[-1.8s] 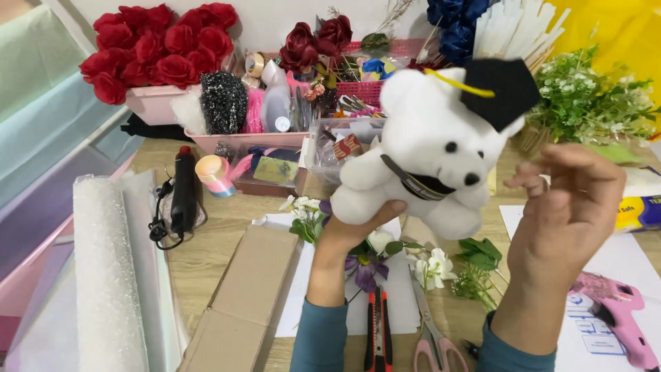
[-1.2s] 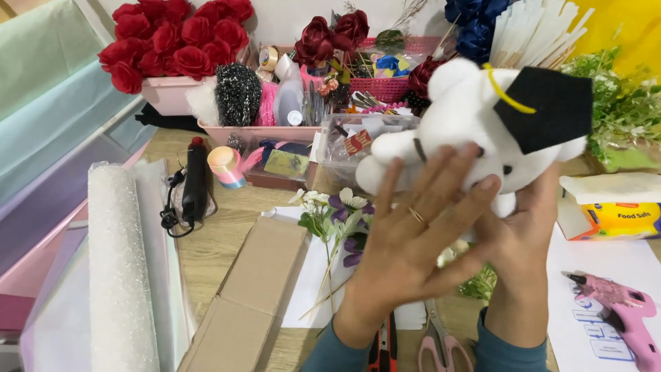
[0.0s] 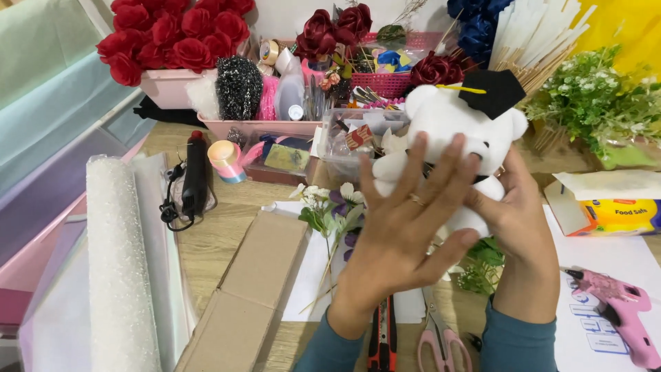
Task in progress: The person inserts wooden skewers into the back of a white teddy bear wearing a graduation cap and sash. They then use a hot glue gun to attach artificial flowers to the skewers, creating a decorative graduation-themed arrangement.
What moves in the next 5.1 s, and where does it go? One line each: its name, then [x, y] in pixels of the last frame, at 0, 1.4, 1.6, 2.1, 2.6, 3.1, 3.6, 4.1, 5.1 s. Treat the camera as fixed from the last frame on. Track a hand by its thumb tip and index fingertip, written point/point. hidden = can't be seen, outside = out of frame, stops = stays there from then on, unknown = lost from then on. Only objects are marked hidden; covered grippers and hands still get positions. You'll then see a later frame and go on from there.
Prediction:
white graduation teddy bear: [460, 155] [449, 159] [473, 168] [459, 171] [419, 181] [419, 182] [419, 183] [418, 179] [424, 190]
left hand: [478, 231]/[471, 160] [467, 231]/[481, 193] [426, 194]/[428, 151] [360, 159]/[367, 130] [393, 167]/[393, 149] [397, 176]/[396, 163] [396, 174]/[402, 157] [396, 169]/[401, 162] [409, 185]/[410, 163]
right hand: [458, 185]/[480, 130] [460, 197]/[471, 146] [463, 201]/[502, 155] [455, 209]/[491, 155] [511, 222]/[540, 126] [496, 277]/[499, 150] [482, 182]/[477, 138] [498, 162]/[490, 137] [489, 197]/[466, 131]

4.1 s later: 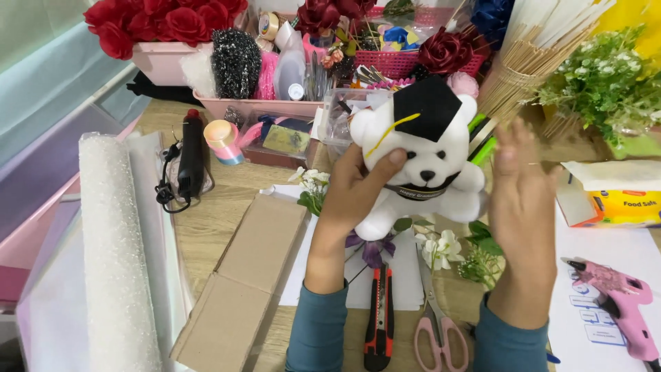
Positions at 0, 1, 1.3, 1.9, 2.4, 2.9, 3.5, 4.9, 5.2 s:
white graduation teddy bear: [421, 165] [427, 177] [425, 177] [405, 156] [419, 156] [406, 144] [457, 119] [381, 92] [400, 92]
left hand: [399, 153]/[403, 146] [411, 171]/[413, 147] [405, 171]/[410, 146] [374, 146]/[380, 135] [384, 149]/[389, 145] [352, 133]/[351, 120] [428, 162]/[427, 128] [355, 150]/[356, 140] [379, 139]/[380, 156]
right hand: [508, 148]/[498, 122] [498, 185]/[475, 114] [568, 219]/[538, 113] [472, 150]/[459, 150] [481, 170]/[507, 165] [503, 157]/[497, 154] [505, 151]/[538, 147] [399, 177]/[405, 135] [416, 171]/[434, 126]

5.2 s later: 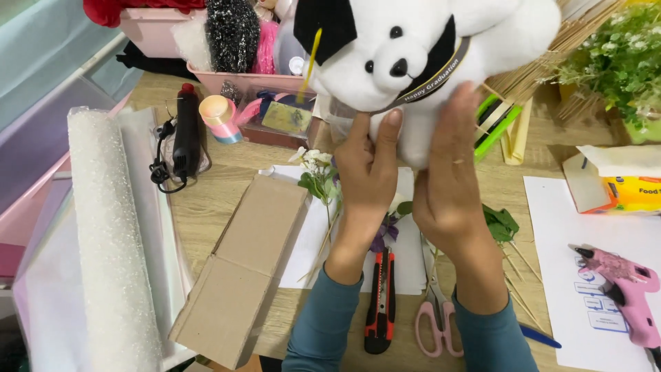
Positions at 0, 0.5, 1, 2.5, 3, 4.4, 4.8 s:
white graduation teddy bear: [418, 64] [441, 80] [515, 94] [449, 117] [428, 111] [449, 113] [439, 108]
left hand: [393, 118]/[392, 137] [403, 127]/[389, 89] [464, 139]/[455, 100] [424, 137]/[421, 110] [403, 131]/[404, 109] [424, 150]/[431, 120] [390, 124]/[396, 107]
right hand: [430, 154]/[455, 104] [513, 140]/[556, 91] [561, 131]/[582, 140] [519, 223]/[583, 108] [432, 198]/[441, 109] [461, 153]/[455, 154] [655, 141]/[643, 147]

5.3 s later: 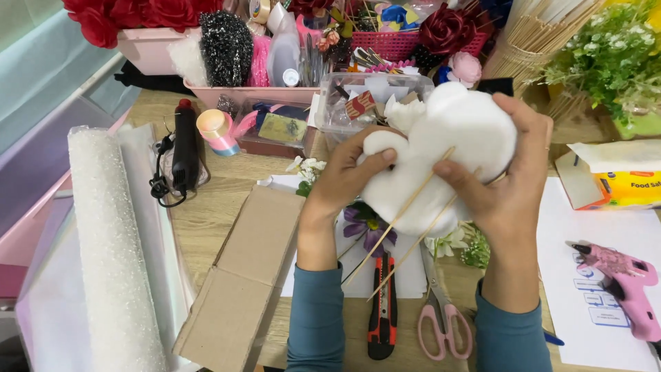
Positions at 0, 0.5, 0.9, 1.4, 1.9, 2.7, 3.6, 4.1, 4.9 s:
white graduation teddy bear: [439, 160] [421, 174] [427, 177] [444, 183] [424, 167] [411, 164] [444, 164] [432, 160] [400, 106]
left hand: [392, 153]/[401, 143] [372, 162]/[380, 148] [394, 172]/[401, 155] [400, 171]/[408, 155] [369, 156]/[379, 143] [357, 152]/[367, 139] [388, 149]/[396, 133] [370, 148]/[380, 130] [334, 117]/[338, 101]
right hand: [438, 160]/[499, 100] [558, 124]/[525, 121] [446, 148]/[472, 126] [561, 123]/[531, 140] [473, 158]/[491, 144] [489, 144]/[496, 144] [591, 123]/[545, 143] [525, 146]/[531, 143] [490, 171]/[461, 159]

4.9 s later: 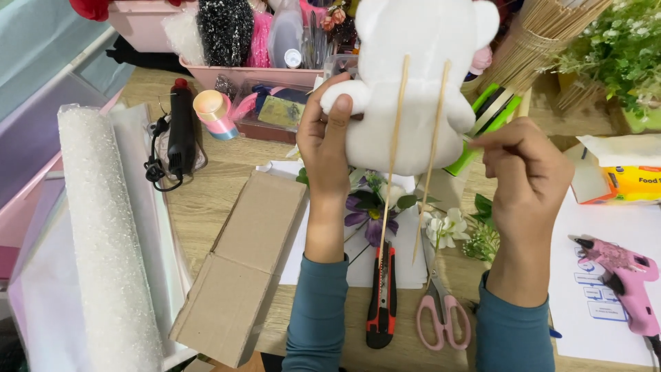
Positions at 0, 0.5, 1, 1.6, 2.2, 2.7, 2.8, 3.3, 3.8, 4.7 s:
white graduation teddy bear: [413, 88] [406, 90] [352, 74] [376, 79] [380, 77] [381, 77] [374, 78] [392, 79] [447, 131] [455, 165]
left hand: [343, 98]/[346, 81] [350, 102]/[348, 82] [320, 98]/[312, 81] [326, 102]/[324, 84] [341, 102]/[334, 83] [343, 103]/[338, 84] [334, 102]/[328, 83] [323, 98]/[327, 84] [371, 105]/[379, 73] [412, 123]/[415, 108]
right hand: [505, 161]/[475, 147] [459, 154]/[440, 133] [414, 196]/[401, 181] [384, 221]/[376, 167] [419, 186]/[438, 119] [372, 243]/[356, 196] [378, 252]/[363, 218] [485, 138]/[473, 148] [516, 118]/[495, 132] [487, 159]/[532, 139]

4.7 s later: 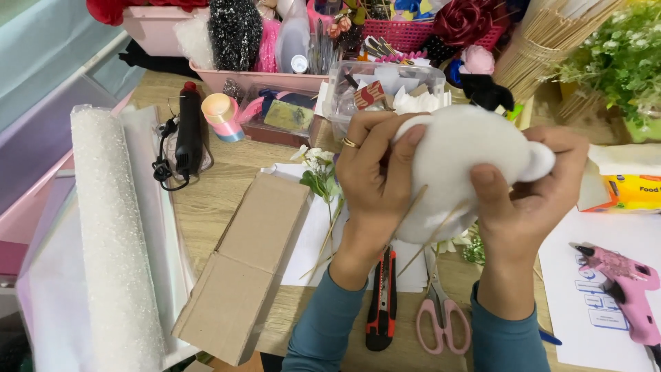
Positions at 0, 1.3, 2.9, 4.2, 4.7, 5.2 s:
white graduation teddy bear: [454, 170] [430, 200] [397, 181] [393, 196] [394, 199] [403, 201]
left hand: [412, 130]/[416, 115] [434, 156]/[436, 154] [375, 136]/[377, 132] [389, 142]/[390, 144] [392, 146]/[393, 150] [399, 145]/[399, 150]
right hand: [485, 166]/[529, 146] [509, 160]/[503, 162] unknown

